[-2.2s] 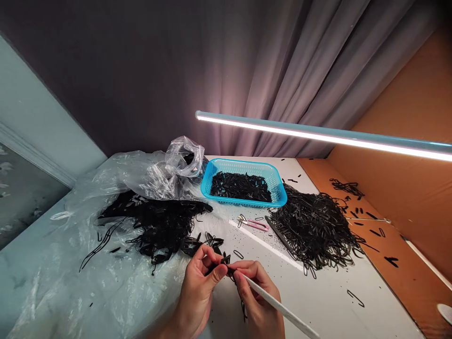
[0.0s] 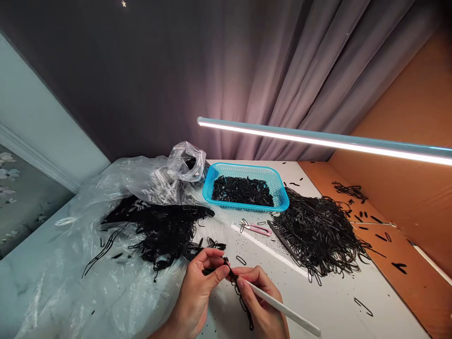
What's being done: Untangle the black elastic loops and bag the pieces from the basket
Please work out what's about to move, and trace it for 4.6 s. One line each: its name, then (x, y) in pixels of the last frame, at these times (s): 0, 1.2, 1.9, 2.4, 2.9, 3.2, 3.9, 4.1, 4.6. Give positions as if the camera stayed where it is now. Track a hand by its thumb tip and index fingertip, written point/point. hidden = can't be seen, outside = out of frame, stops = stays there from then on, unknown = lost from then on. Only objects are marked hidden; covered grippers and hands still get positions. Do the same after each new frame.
long flat white tool: (281, 307) (284, 310) (284, 301) (283, 299) (269, 311) (270, 312) (295, 304) (284, 309) (276, 320)
tangled bunch of black elastic loops: (235, 284) (232, 286) (235, 285) (234, 286) (230, 280) (229, 279) (240, 282) (233, 278) (226, 276)
handful of small black pieces: hidden (215, 283) hidden hidden hidden (212, 273) (210, 285) (210, 289) (205, 279)
left hand: (230, 264)/(223, 256) (222, 263)/(229, 256) (226, 265)/(226, 258) (227, 268)/(225, 259) (230, 271)/(230, 263) (231, 275)/(226, 256) (229, 291)/(235, 271) (222, 265)/(228, 279) (230, 280)/(226, 277)
right hand: (241, 277)/(237, 284) (242, 283)/(237, 289) (242, 274)/(240, 284) (243, 273)/(240, 286) (239, 281)/(235, 286) (239, 280)/(234, 286) (257, 268)/(251, 274) (246, 277)/(241, 286) (236, 296)/(236, 306)

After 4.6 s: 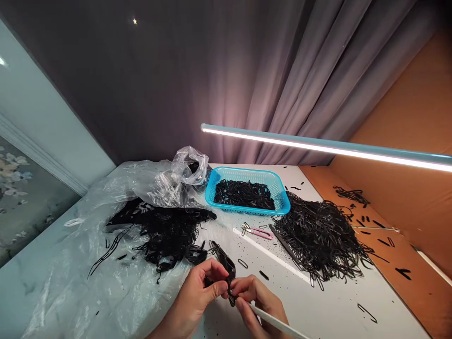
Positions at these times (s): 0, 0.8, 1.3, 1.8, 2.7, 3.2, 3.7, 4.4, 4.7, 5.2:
long flat white tool: (278, 323) (278, 297) (287, 311) (293, 307) (286, 301) (285, 306) (281, 313) (276, 312) (272, 316) (280, 313)
tangled bunch of black elastic loops: (229, 278) (232, 281) (236, 285) (238, 285) (234, 285) (234, 285) (234, 284) (234, 279) (229, 276) (229, 280)
handful of small black pieces: (208, 281) (208, 281) (216, 293) (213, 288) (209, 275) (210, 276) hidden hidden hidden hidden
left hand: (232, 282)/(228, 279) (231, 282)/(224, 276) (234, 309)/(231, 266) (225, 297)/(225, 283) (226, 269)/(227, 263) (233, 276)/(229, 264) (233, 276)/(229, 263) (229, 267)/(227, 282) (233, 284)/(232, 283) (229, 287)/(233, 288)
right hand: (239, 298)/(239, 308) (242, 280)/(239, 289) (245, 280)/(239, 282) (251, 276)/(245, 283) (248, 282)/(244, 293) (245, 282)/(242, 289) (244, 280)/(239, 283) (244, 278)/(241, 280) (237, 285)/(233, 287) (239, 287)/(235, 292)

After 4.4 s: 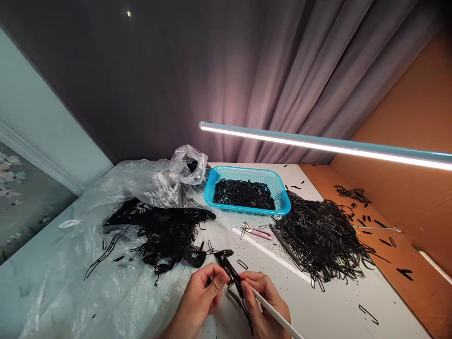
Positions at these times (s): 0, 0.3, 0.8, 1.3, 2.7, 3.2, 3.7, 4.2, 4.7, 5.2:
long flat white tool: (277, 315) (273, 319) (281, 317) (284, 312) (298, 317) (292, 320) (285, 319) (272, 320) stops
tangled bunch of black elastic loops: (234, 281) (229, 278) (229, 282) (229, 282) (242, 288) (236, 289) (236, 288) (231, 283) (226, 279) (230, 284)
handful of small black pieces: hidden hidden hidden (210, 290) (214, 301) (214, 283) (215, 282) (215, 284) (215, 286) (214, 289)
left hand: (229, 269)/(227, 284) (232, 286)/(232, 285) (228, 289)/(233, 290) (228, 288)/(230, 292) (222, 270)/(231, 291) (233, 275)/(232, 284) (236, 278)/(230, 282) (235, 282)/(235, 285) (238, 287)/(231, 289) (234, 295)/(234, 288)
right hand: (244, 281)/(241, 282) (236, 287)/(233, 289) (239, 289)/(235, 294) (239, 289)/(234, 294) (257, 287)/(253, 296) (248, 294)/(246, 304) (248, 289)/(245, 298) (241, 288)/(236, 284) (237, 291)/(234, 290) (241, 289)/(238, 285)

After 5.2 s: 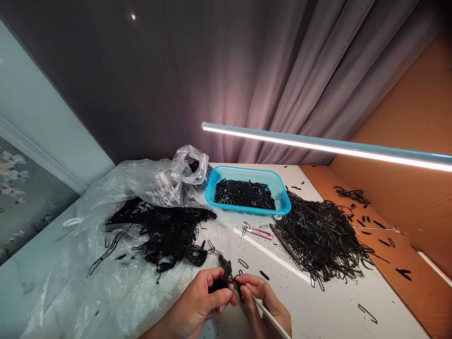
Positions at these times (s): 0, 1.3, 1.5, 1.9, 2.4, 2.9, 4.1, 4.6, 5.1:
long flat white tool: (271, 318) (285, 312) (285, 314) (281, 315) (269, 317) (292, 312) (286, 293) (286, 310) (288, 315)
tangled bunch of black elastic loops: (231, 282) (230, 284) (230, 284) (231, 283) (230, 280) (238, 286) (242, 290) (236, 290) (237, 290)
handful of small black pieces: (215, 286) (211, 280) (212, 280) (212, 281) (221, 297) (211, 276) (216, 294) (216, 281) (217, 281)
left hand: (235, 292)/(235, 286) (232, 279)/(228, 281) (233, 279)/(228, 279) (238, 283)/(230, 281) (232, 273)/(234, 284) (232, 271)/(225, 282) (224, 272)/(232, 282) (234, 276)/(229, 278) (235, 274)/(231, 276)
right hand: (241, 287)/(238, 284) (241, 287)/(238, 296) (243, 285)/(238, 291) (242, 285)/(237, 288) (238, 289)/(234, 287) (249, 280)/(244, 292) (253, 281)/(252, 291) (248, 288)/(247, 302) (246, 285)/(243, 293)

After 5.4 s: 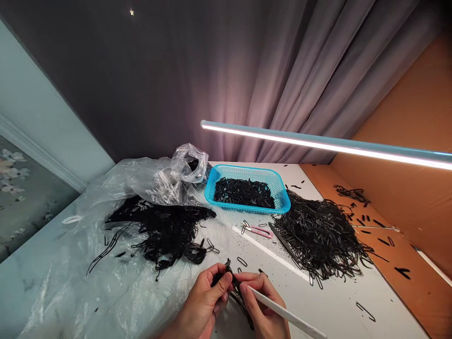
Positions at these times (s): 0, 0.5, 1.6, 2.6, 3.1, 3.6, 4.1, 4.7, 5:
long flat white tool: (286, 314) (276, 314) (305, 298) (284, 312) (281, 312) (281, 313) (279, 313) (285, 309) (284, 311)
tangled bunch of black elastic loops: (235, 288) (234, 286) (248, 295) (233, 288) (234, 290) (232, 286) (231, 285) (235, 289) (235, 288)
handful of small black pieces: (216, 280) (217, 281) (207, 285) (210, 278) (210, 279) (212, 278) (210, 276) (210, 278) (212, 280)
left hand: (234, 271)/(229, 273) (235, 273)/(232, 278) (222, 287)/(225, 278) (228, 270)/(229, 273) (229, 273)/(227, 274) (232, 277)/(226, 272) (228, 269)/(223, 273) (229, 273)/(226, 270) (234, 277)/(230, 276)
right hand: (244, 283)/(241, 292) (240, 285)/(234, 282) (263, 267)/(260, 275) (242, 285)/(240, 294) (243, 283)/(238, 288) (243, 282)/(238, 292) (243, 284)/(240, 294) (243, 281)/(240, 291) (243, 281)/(239, 287)

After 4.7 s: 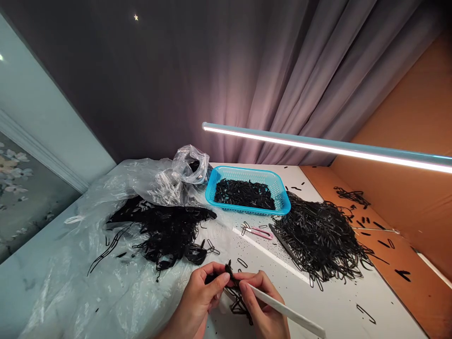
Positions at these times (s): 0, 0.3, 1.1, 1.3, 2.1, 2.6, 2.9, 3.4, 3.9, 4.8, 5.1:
long flat white tool: (285, 310) (285, 313) (266, 314) (271, 316) (262, 315) (278, 298) (280, 307) (258, 316) (265, 314) (291, 316) (296, 317)
handful of small black pieces: (211, 279) (213, 281) (216, 280) (216, 281) (213, 279) (212, 278) (211, 280) (215, 284) (210, 289) (214, 294) (209, 278)
left hand: (229, 273)/(227, 271) (235, 277)/(231, 276) (237, 279)/(232, 281) (234, 279)/(233, 285) (228, 281)/(228, 280) (228, 274)/(224, 280) (233, 280)/(225, 284) (230, 284)/(228, 281) (234, 294)/(231, 285) (225, 268)/(232, 280) (226, 268)/(225, 270)
right hand: (244, 282)/(241, 292) (244, 282)/(240, 288) (238, 283)/(234, 282) (238, 284)/(234, 284) (234, 284)/(231, 282) (239, 280)/(235, 290) (240, 283)/(234, 291) (235, 286)/(232, 285) (240, 281)/(236, 277) (245, 295)/(238, 298) (252, 297)/(251, 311)

